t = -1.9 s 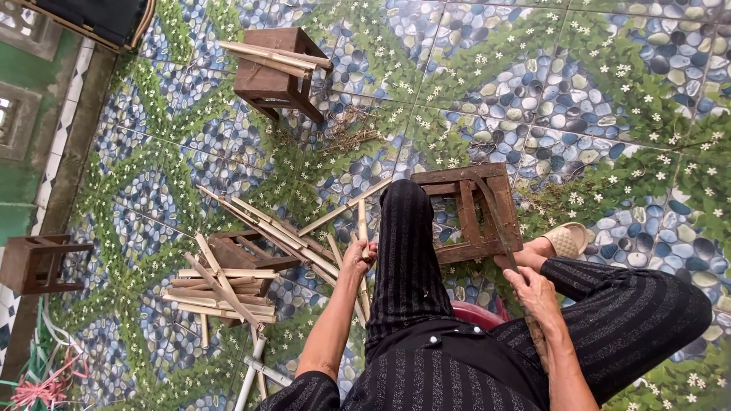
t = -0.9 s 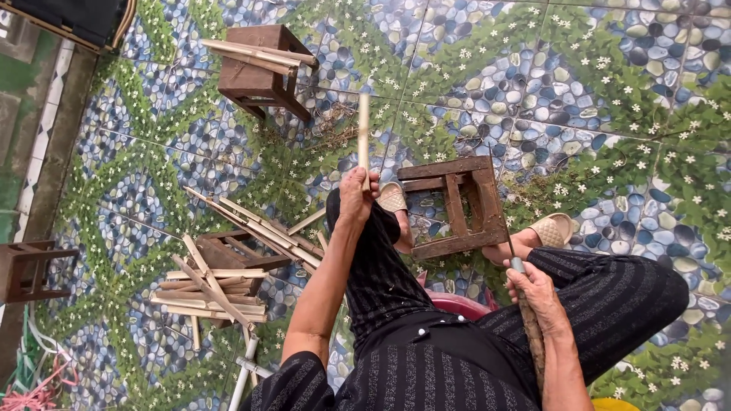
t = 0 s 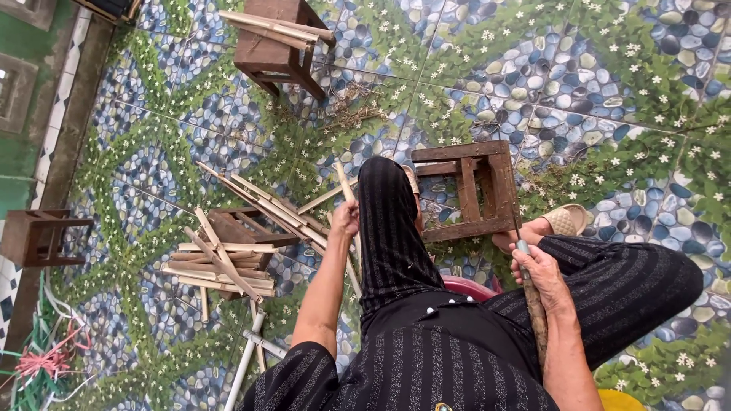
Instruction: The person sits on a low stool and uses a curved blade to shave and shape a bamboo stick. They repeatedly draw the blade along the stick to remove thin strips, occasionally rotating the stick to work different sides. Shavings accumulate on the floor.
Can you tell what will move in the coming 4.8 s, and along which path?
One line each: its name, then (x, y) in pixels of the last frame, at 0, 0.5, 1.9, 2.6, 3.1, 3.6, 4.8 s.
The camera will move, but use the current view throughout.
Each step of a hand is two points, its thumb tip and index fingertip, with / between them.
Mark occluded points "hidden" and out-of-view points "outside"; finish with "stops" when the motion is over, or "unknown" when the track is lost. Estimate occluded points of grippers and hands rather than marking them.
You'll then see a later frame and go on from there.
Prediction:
long-handled curved blade: (523, 248) (523, 249) (506, 242) (506, 241) (516, 233) (515, 225) (512, 226)
short pale bamboo stick: (346, 192) (340, 172) (382, 161) (395, 175) (395, 122) (396, 95) (420, 147)
left hand: (356, 201)/(357, 202) (351, 193)/(347, 185) (375, 200)/(377, 191) (378, 215)/(384, 212) (375, 162)/(380, 158) (379, 128)/(385, 127) (409, 185)/(408, 185)
right hand: (513, 250)/(511, 246) (513, 251)/(510, 246) (500, 248)/(496, 239) (499, 245)/(495, 238) (510, 237)/(506, 231) (509, 229)/(504, 226) (506, 229)/(500, 224)

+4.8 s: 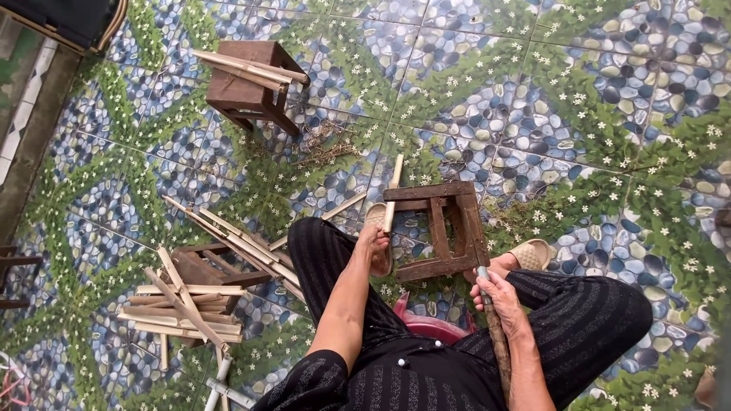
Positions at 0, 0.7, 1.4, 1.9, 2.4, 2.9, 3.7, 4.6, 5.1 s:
long-handled curved blade: (483, 274) (454, 275) (375, 223) (347, 257) (367, 273) (361, 271) (392, 257) (416, 229) (399, 214)
long thin bamboo strip: (331, 213) (331, 213) (331, 213) (331, 213) (331, 213) (331, 213) (319, 297) (343, 243) (335, 234)
left hand: (383, 226)/(382, 227) (455, 247)/(456, 250) (334, 174)/(354, 171) (328, 226)/(335, 228) (336, 232)/(337, 241) (337, 230)/(343, 237) (362, 233)/(370, 237) (390, 221)/(393, 224) (351, 254)/(351, 254)
right hand: (478, 278)/(472, 271) (446, 285)/(453, 267) (439, 328)/(436, 293) (377, 311)/(370, 273) (434, 333)/(410, 313) (398, 344)/(396, 319) (422, 303)/(395, 275) (418, 235)/(417, 222) (415, 224)/(408, 213)

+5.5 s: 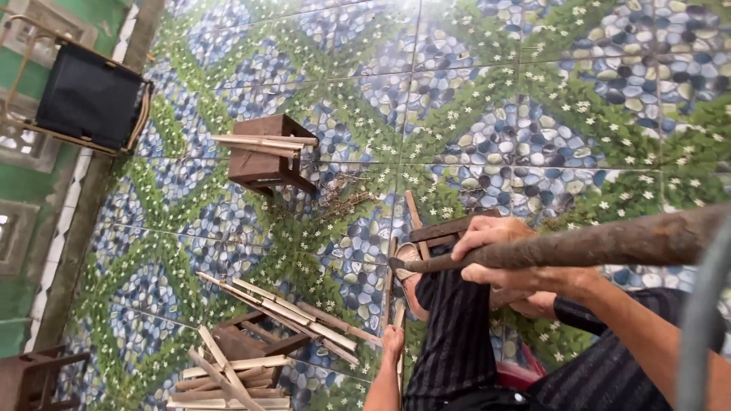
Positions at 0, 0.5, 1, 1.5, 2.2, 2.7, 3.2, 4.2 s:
long-handled curved blade: (448, 263) (498, 280) (533, 229) (508, 223) (487, 261) (514, 239) (490, 250) (487, 264)
left hand: (398, 327)/(400, 331) (413, 321)/(415, 324) (389, 274)/(395, 271) (453, 195)/(469, 194) (471, 233)/(485, 242) (477, 227)/(485, 218) (460, 238)/(456, 234) (467, 266)/(462, 266)
right hand: (464, 268)/(456, 264) (472, 301)/(483, 297) (613, 204)/(599, 235) outside/(718, 320) (521, 324)/(532, 304) (558, 275)/(564, 267) (520, 268)/(522, 260) (525, 289)/(523, 268)

